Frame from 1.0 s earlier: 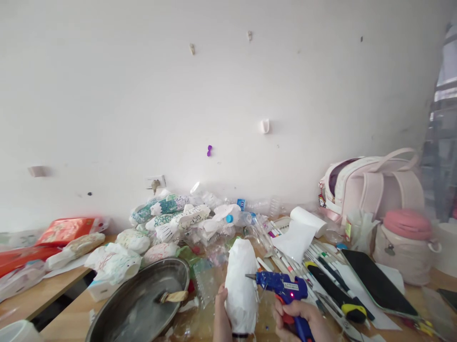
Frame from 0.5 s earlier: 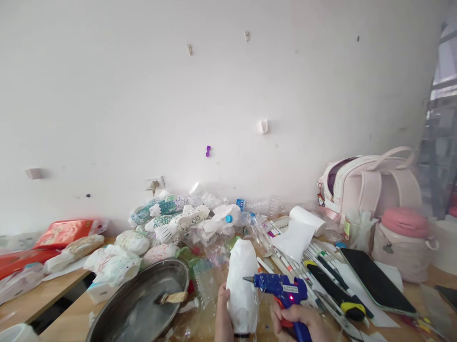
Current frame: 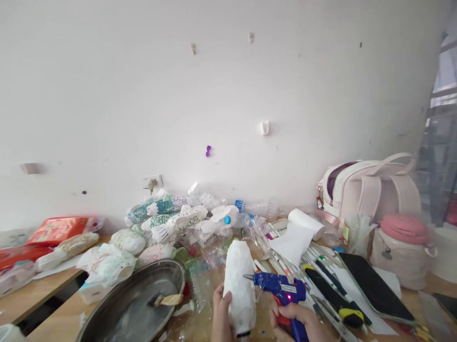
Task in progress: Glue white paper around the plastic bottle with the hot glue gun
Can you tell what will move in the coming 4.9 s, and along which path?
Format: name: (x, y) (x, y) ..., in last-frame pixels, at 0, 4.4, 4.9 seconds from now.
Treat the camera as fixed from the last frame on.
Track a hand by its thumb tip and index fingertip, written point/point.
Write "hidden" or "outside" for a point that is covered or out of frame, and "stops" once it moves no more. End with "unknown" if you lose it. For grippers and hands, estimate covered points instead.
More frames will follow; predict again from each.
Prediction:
white paper-wrapped plastic bottle: (240, 286) (243, 276) (246, 275)
left hand: (230, 288)/(226, 284) (251, 306)/(234, 279) (255, 306)/(239, 281)

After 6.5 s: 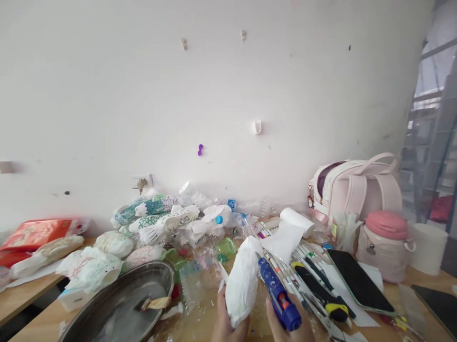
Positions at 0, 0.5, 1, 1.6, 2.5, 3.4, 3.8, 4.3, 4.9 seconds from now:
white paper-wrapped plastic bottle: (243, 280) (242, 281) (240, 279) (240, 279) (240, 278) (238, 278) (237, 277) (238, 277) (232, 275)
blue hot glue gun: (278, 294) (281, 294) (283, 293) (289, 281) (288, 281) (287, 279) (285, 280) (287, 280) (281, 284)
left hand: (245, 305)/(232, 283) (247, 307)/(232, 282) (244, 307)/(230, 282) (242, 313)/(230, 285) (242, 312)/(228, 284) (241, 310)/(227, 285) (243, 310)/(228, 285) (242, 312)/(229, 284) (241, 306)/(235, 300)

